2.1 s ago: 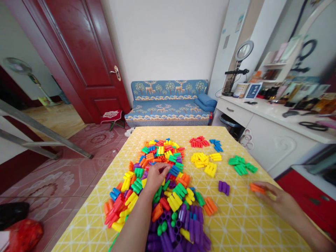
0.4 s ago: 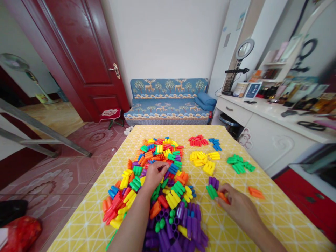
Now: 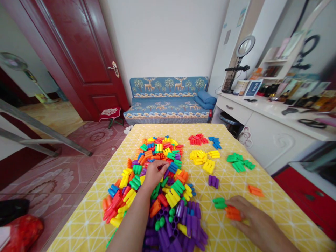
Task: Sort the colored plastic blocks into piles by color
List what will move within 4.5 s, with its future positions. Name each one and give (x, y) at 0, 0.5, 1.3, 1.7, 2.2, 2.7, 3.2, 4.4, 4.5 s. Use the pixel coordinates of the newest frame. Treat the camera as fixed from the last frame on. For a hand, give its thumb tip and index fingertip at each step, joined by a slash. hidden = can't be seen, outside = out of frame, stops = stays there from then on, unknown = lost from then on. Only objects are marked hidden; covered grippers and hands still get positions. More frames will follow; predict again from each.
orange plastic block: (233, 213) (225, 207) (263, 206) stops
green plastic block: (219, 203) (212, 197) (210, 191) (209, 191) (212, 198) (255, 176) (253, 170) (252, 167) (252, 167)
right hand: (234, 216)/(225, 204) (224, 210)/(214, 197) (262, 208)/(255, 199) (220, 201)/(211, 192) (217, 203)/(208, 195) (250, 179)/(252, 175) (248, 170)/(249, 164) (229, 160)/(226, 155) (229, 159)/(227, 155)

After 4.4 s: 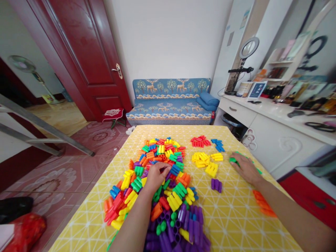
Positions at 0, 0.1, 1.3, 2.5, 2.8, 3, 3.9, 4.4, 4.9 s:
pair of orange plastic blocks: (183, 179) (183, 179) (183, 179) (183, 179) (183, 179) (183, 178) (183, 181) (182, 179) (236, 178)
left hand: (170, 167)/(172, 168) (170, 167)/(172, 168) (171, 168)/(173, 169) (171, 169)/(173, 169) (171, 169)/(173, 169) (174, 176)/(175, 169) (169, 176)/(173, 174) (171, 178)/(179, 171) (173, 176)/(178, 173)
right hand: (232, 162)/(230, 158) (232, 161)/(230, 157) (180, 180)/(177, 177) (180, 180)/(177, 178) (180, 180)/(177, 178) (181, 181)/(178, 174) (183, 184)/(181, 174) (184, 180)/(183, 169) (234, 176)/(234, 165)

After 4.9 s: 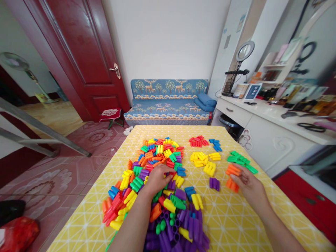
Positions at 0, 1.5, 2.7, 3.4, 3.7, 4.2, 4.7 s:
pair of orange plastic blocks: (233, 177) (241, 187) (246, 191) stops
purple plastic block: (180, 194) (180, 194) (204, 175) (207, 183) stops
right hand: (231, 175)/(232, 165) (229, 182)/(227, 179) (207, 176)/(205, 172) (211, 175)/(211, 176) (211, 174)/(210, 174) (213, 172)/(211, 173) (204, 182)/(204, 177)

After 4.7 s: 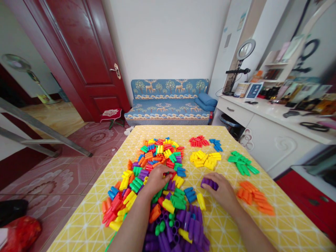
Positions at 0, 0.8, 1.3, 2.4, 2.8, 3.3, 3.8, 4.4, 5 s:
purple plastic block: (215, 185) (221, 182) stops
yellow plastic block: (201, 201) (200, 200) (213, 172) (211, 163) hidden hidden hidden hidden hidden
blue plastic block: (181, 172) (181, 172) (181, 172) (181, 172) (180, 175) (182, 174) (180, 179) stops
left hand: (171, 176)/(176, 172) (171, 176)/(176, 173) (171, 176)/(176, 172) (172, 176)/(176, 173) (171, 176)/(176, 172) (176, 179)/(177, 170) stops
right hand: (204, 183)/(204, 177) (201, 207)/(195, 191) (212, 175)/(211, 170) (208, 162)/(206, 161) (183, 181)/(177, 172) (187, 174)/(185, 169) (184, 177)/(180, 172) (178, 184)/(178, 172) (178, 183)/(178, 172)

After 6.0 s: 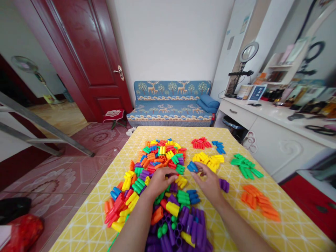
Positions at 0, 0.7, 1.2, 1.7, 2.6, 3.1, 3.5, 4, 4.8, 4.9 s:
blue plastic block: (193, 167) (228, 145) (223, 145) hidden hidden hidden hidden hidden hidden hidden
blue plastic block: (193, 197) (193, 197) (193, 197) (193, 197) (201, 197) (200, 197) (207, 172) (226, 148) hidden hidden
right hand: (193, 171)/(195, 163) (227, 146)/(232, 145) (223, 148)/(224, 151) (199, 174)/(196, 171) (199, 191)/(197, 195) (207, 205)/(197, 195) (209, 177)/(205, 169) (226, 151)/(229, 149) (197, 162)/(194, 157) (187, 167)/(183, 160)

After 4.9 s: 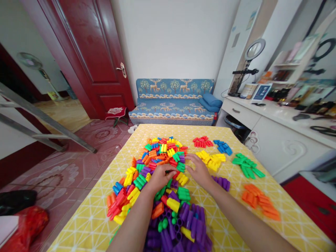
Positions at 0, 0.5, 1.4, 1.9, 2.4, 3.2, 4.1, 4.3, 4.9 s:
yellow plastic block: hidden (167, 180) (166, 180) (166, 174) (171, 176) (216, 159) hidden hidden hidden
left hand: (177, 173)/(179, 172) (171, 166)/(175, 165) (167, 164)/(167, 164) (166, 160)/(168, 162) (171, 164)/(172, 171) (168, 162)/(168, 170) (174, 170)/(176, 170) stops
right hand: (188, 165)/(185, 158) (178, 164)/(177, 151) (178, 180)/(172, 174) (171, 177)/(167, 174) (176, 175)/(174, 171) (214, 158)/(214, 156) (182, 175)/(178, 165) (182, 175)/(178, 167) (184, 169)/(183, 165)

